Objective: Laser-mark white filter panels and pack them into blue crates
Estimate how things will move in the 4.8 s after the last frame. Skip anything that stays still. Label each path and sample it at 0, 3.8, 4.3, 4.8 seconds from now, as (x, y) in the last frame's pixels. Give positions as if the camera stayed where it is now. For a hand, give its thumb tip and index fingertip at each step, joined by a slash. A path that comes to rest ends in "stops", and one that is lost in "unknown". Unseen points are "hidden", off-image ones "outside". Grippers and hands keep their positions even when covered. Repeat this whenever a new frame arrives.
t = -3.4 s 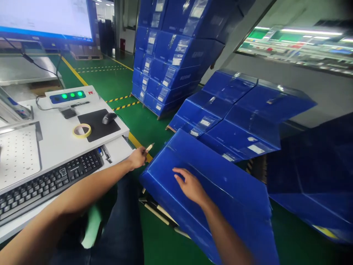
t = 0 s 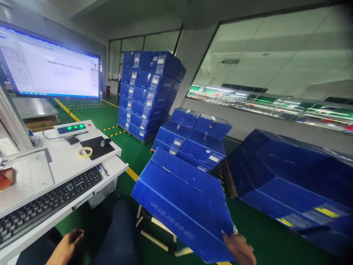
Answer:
small utility knife: hidden (137, 209) (141, 204) (172, 180)
left hand: (90, 233)/(87, 235) (137, 216)/(134, 220) (140, 211)/(138, 211) (169, 182)/(171, 180)

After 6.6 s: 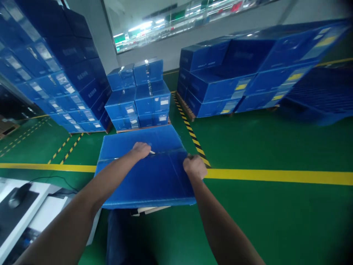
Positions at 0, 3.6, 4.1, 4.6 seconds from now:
blue plastic crate: (146, 168) (125, 200) (140, 203) (147, 186)
right hand: (190, 155)/(192, 158) (141, 245)/(146, 217) (135, 241)/(141, 215) (137, 225)/(141, 211)

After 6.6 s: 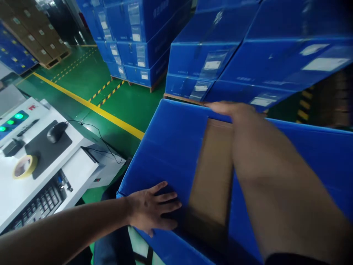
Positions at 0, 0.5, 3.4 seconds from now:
blue plastic crate: (226, 180) (222, 178) outside
left hand: (156, 238)/(175, 223) (164, 227)/(175, 223) outside

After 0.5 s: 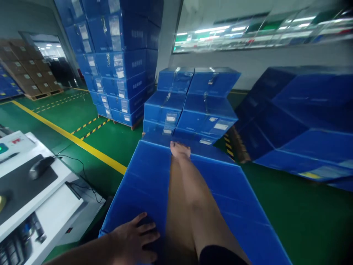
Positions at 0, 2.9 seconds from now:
blue plastic crate: (185, 202) outside
left hand: outside/(156, 258) outside
right hand: (171, 142)/(174, 144) (104, 195)/(128, 178)

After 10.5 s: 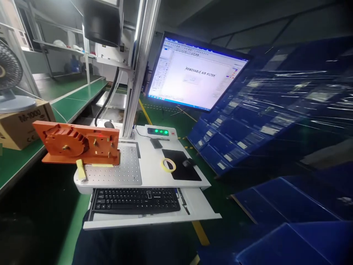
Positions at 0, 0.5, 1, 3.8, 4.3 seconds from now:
blue plastic crate: (298, 247) (298, 247) hidden outside hidden

